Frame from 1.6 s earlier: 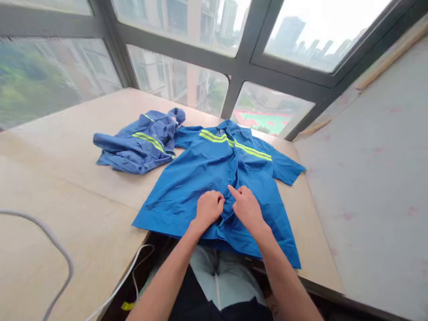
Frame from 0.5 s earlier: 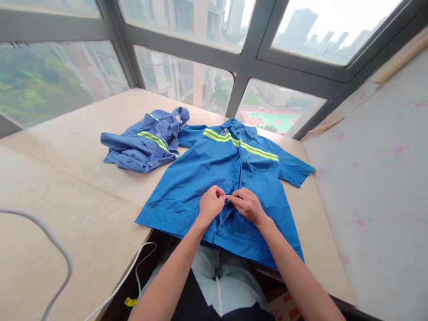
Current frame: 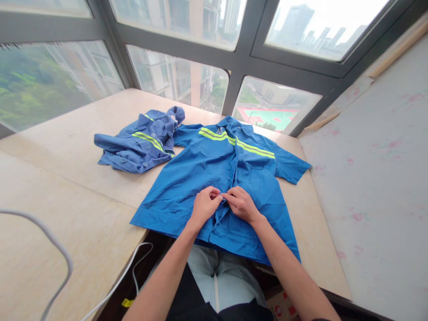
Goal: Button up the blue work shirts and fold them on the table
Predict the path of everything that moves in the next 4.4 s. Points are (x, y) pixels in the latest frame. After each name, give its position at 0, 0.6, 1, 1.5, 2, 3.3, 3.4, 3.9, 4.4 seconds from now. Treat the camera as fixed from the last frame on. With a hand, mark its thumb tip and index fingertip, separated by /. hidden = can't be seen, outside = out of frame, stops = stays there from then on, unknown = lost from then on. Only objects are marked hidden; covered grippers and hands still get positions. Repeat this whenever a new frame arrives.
bright blue short-sleeved work shirt with reflective stripes: (231, 176) (232, 177) (233, 177) (233, 176) (233, 174) (231, 166) (232, 166) (231, 164) (232, 162)
left hand: (221, 197)/(221, 195) (219, 204)/(220, 195) (219, 202)/(222, 198) (216, 198)/(219, 193) (219, 209)/(221, 197) (228, 179)/(229, 179) (226, 178)/(228, 178) (227, 175)/(229, 176) (229, 172)/(227, 171)
right hand: (227, 198)/(219, 196) (228, 196)/(220, 198) (228, 196)/(221, 197) (223, 203)/(221, 199) (226, 198)/(222, 196) (236, 175)/(233, 177) (234, 175)/(231, 176) (231, 175)/(227, 176) (233, 174)/(227, 173)

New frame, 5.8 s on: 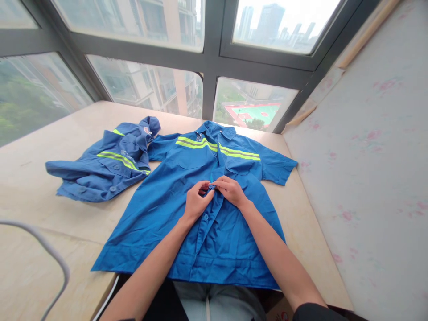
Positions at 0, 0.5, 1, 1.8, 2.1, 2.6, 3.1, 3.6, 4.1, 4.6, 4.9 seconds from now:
left hand: (213, 190)/(211, 183) (209, 191)/(211, 184) (208, 190)/(210, 187) (210, 191)/(212, 184) (208, 189)/(207, 185) (208, 189)/(211, 185) (208, 190)/(212, 186) (207, 204)/(201, 187) (204, 203)/(197, 193) (215, 175)/(221, 171) (216, 173)/(219, 170)
right hand: (216, 185)/(210, 185) (214, 186)/(209, 187) (216, 185)/(210, 187) (216, 187)/(215, 188) (212, 190)/(212, 189) (213, 191)/(212, 190) (217, 183)/(214, 178) (227, 182)/(232, 172) (231, 185)/(237, 174) (233, 176)/(230, 169) (225, 176)/(213, 175)

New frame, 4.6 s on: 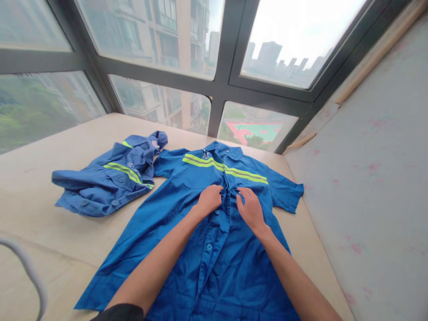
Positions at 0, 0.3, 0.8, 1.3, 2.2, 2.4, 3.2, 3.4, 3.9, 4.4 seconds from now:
right hand: (238, 196)/(235, 188) (230, 195)/(218, 193) (234, 194)/(234, 198) (232, 190)/(226, 191) (223, 187)/(221, 188) (223, 187)/(219, 187) (225, 188)/(220, 189) stops

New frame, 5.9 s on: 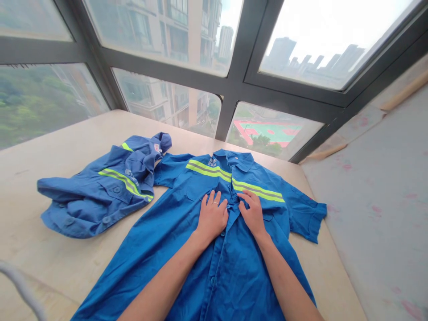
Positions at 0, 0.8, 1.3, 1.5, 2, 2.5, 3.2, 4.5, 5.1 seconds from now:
left hand: (225, 210)/(227, 200) (226, 210)/(228, 201) (227, 208)/(228, 202) (234, 198)/(227, 202) (230, 182)/(229, 186) (238, 189)/(234, 191) (229, 186)/(230, 192) (227, 186)/(228, 184) (227, 183)/(229, 185)
right hand: (242, 201)/(237, 194) (243, 201)/(233, 193) (243, 201)/(233, 189) (237, 192)/(226, 182) (244, 181)/(238, 181) (237, 189)/(232, 186) (229, 197)/(228, 182) (232, 185)/(231, 188) (232, 184)/(230, 185)

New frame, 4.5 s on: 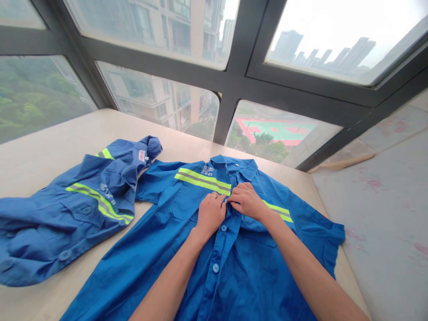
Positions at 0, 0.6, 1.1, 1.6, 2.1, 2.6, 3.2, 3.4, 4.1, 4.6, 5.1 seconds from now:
left hand: (224, 202)/(226, 198) (224, 199)/(227, 201) (225, 199)/(229, 198) (225, 197)/(230, 196) (224, 197)/(229, 195) (233, 206)/(231, 199) (225, 204)/(232, 200) (225, 203)/(232, 200) (224, 203)/(231, 199) (227, 201)/(231, 201) (228, 198)/(230, 202)
right hand: (230, 201)/(229, 204) (230, 200)/(228, 201) (231, 200)/(230, 204) (232, 199)/(227, 197) (232, 200)/(226, 196) (233, 200)/(227, 199) (234, 199)/(229, 201) (234, 199)/(229, 200) (231, 203)/(232, 206) stops

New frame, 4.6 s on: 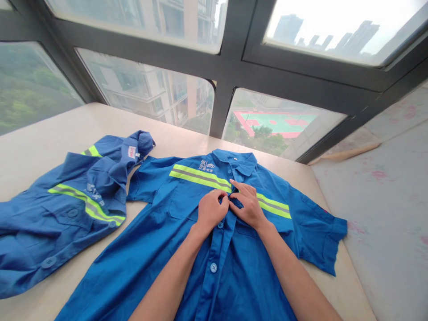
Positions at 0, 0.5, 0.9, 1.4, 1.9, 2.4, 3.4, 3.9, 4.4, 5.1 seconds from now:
left hand: (224, 198)/(228, 197) (226, 194)/(228, 199) (223, 193)/(225, 193) (224, 199)/(228, 190) (226, 176)/(223, 175) (230, 172)/(229, 169) (233, 169)/(233, 168) (232, 166)/(233, 162) (236, 171)/(234, 164) (231, 171)/(234, 165)
right hand: (229, 200)/(229, 200) (230, 199)/(229, 201) (231, 197)/(230, 199) (239, 189)/(235, 186) (237, 176)/(227, 163) (240, 165)/(235, 165) (240, 167)/(233, 167) (239, 167)/(232, 165) (239, 167)/(231, 166) (238, 169)/(230, 170)

